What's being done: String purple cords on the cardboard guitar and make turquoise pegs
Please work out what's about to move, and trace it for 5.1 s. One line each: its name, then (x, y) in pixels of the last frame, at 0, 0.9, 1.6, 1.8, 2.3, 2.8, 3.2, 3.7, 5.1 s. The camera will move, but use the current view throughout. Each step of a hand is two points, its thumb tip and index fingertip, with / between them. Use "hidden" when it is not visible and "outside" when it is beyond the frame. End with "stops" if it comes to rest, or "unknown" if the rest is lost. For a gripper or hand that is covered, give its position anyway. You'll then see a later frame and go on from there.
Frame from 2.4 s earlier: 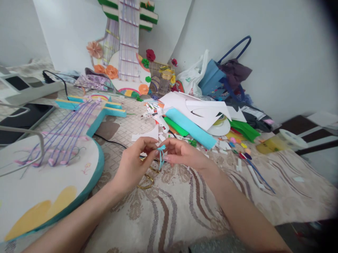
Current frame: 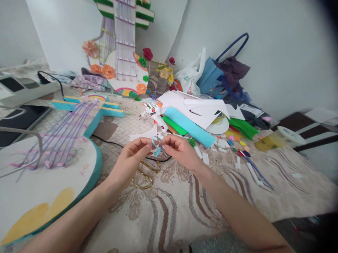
small turquoise paper strip: (157, 150) (165, 147) (164, 149) (163, 148) (159, 151) stops
left hand: (153, 144)/(154, 146) (145, 141)/(147, 146) (152, 148)/(152, 152) (156, 152)/(158, 154) (156, 153)/(156, 151) (158, 153)/(155, 148) (158, 154)/(155, 156) (158, 154)/(154, 155) (154, 152)/(153, 155)
right hand: (161, 147)/(161, 148) (167, 143)/(164, 143) (167, 145)/(163, 144) (165, 145)/(161, 145) (161, 147)/(158, 145) stops

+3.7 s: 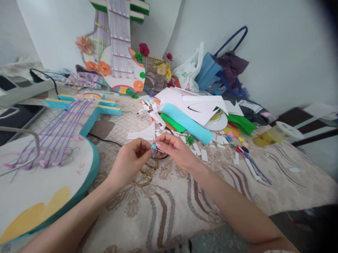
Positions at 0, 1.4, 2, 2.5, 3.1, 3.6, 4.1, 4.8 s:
left hand: (155, 151)/(152, 152) (152, 149)/(151, 152) (149, 146)/(148, 148) (146, 145)/(150, 140) (153, 150)/(156, 152) (150, 149)/(149, 147) (149, 146)/(148, 148) (152, 148)/(150, 147)

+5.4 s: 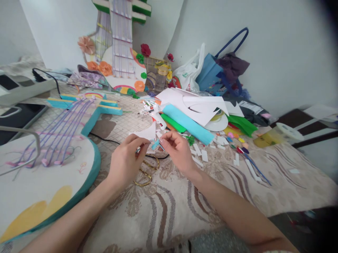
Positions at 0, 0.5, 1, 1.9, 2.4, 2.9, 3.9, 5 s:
left hand: (147, 145)/(150, 145) (150, 145)/(153, 145) (152, 149)/(151, 144) (153, 148)/(151, 149) (153, 149)/(151, 151) (154, 150)/(153, 149) (155, 150)/(154, 152) (156, 149)/(154, 152)
right hand: (160, 140)/(161, 142) (159, 142)/(160, 144) (158, 142)/(159, 144) (156, 145)/(156, 143) (156, 148)/(156, 141) (159, 144)/(160, 139) stops

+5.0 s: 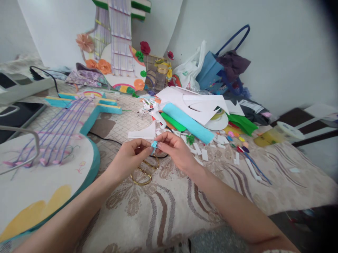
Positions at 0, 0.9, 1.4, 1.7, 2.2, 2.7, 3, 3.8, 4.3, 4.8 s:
small turquoise paper strip: (155, 145) (155, 144) (154, 145) (154, 145) (143, 135) (138, 131) stops
white hot glue gun: (157, 116) (157, 116) (157, 116) (157, 116) (157, 115) (162, 105) (184, 124) (167, 138) stops
left hand: (156, 149)/(153, 152) (155, 147)/(151, 150) (156, 148)/(152, 145) (155, 148)/(152, 151) (145, 139)/(141, 142) (142, 134)/(138, 138) stops
right hand: (156, 144)/(157, 142) (157, 143)/(157, 141) (156, 144)/(157, 142) (156, 144)/(157, 141) (160, 121)/(163, 115) (158, 115)/(163, 121) (176, 136)/(173, 139) (168, 151)/(164, 147) stops

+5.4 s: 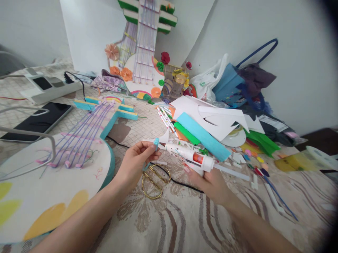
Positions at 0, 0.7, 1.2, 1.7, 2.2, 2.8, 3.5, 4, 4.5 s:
small turquoise paper strip: (156, 142) (156, 143) (159, 145) (161, 147) (164, 150) (164, 151) (165, 149) (160, 144) (161, 144)
white hot glue gun: (190, 156) (173, 126) (172, 126) (177, 126) (177, 126) (177, 126) (177, 126) (175, 126) (175, 123)
left hand: (159, 145)/(155, 148) (160, 146)/(155, 149) (162, 149)/(157, 151) (162, 150)/(159, 153) (165, 153)/(161, 155) (166, 154)/(162, 156) (166, 153)/(163, 156) (162, 148)/(158, 151) (163, 149)/(158, 152)
right hand: (185, 168)/(181, 163) (167, 131)/(168, 133) (170, 136)/(172, 129) (174, 143)/(175, 139) (166, 152)/(165, 138) (167, 153)/(164, 140) (171, 143)/(169, 138) (181, 134)/(183, 136) (178, 130)/(180, 131)

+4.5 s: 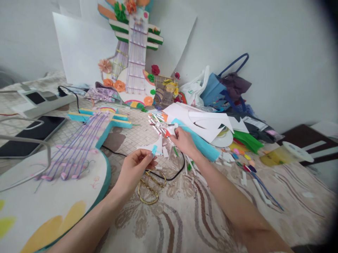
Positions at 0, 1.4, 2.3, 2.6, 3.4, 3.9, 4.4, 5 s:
small turquoise paper strip: (154, 150) (157, 152) (157, 153) (158, 153) (161, 155) (167, 165) stops
left hand: (156, 154)/(153, 157) (158, 156)/(155, 159) (158, 156)/(155, 159) (159, 157)/(156, 160) (161, 160)/(158, 162) (169, 165)/(167, 171) (167, 166)/(165, 170) (167, 168)/(165, 171)
right hand: (171, 135)/(173, 136) (164, 138)/(165, 136) (166, 141)/(167, 140) (168, 139)/(167, 139) (175, 154)/(172, 151) (170, 160)/(168, 158) (170, 161)/(167, 158) (170, 169)/(166, 155)

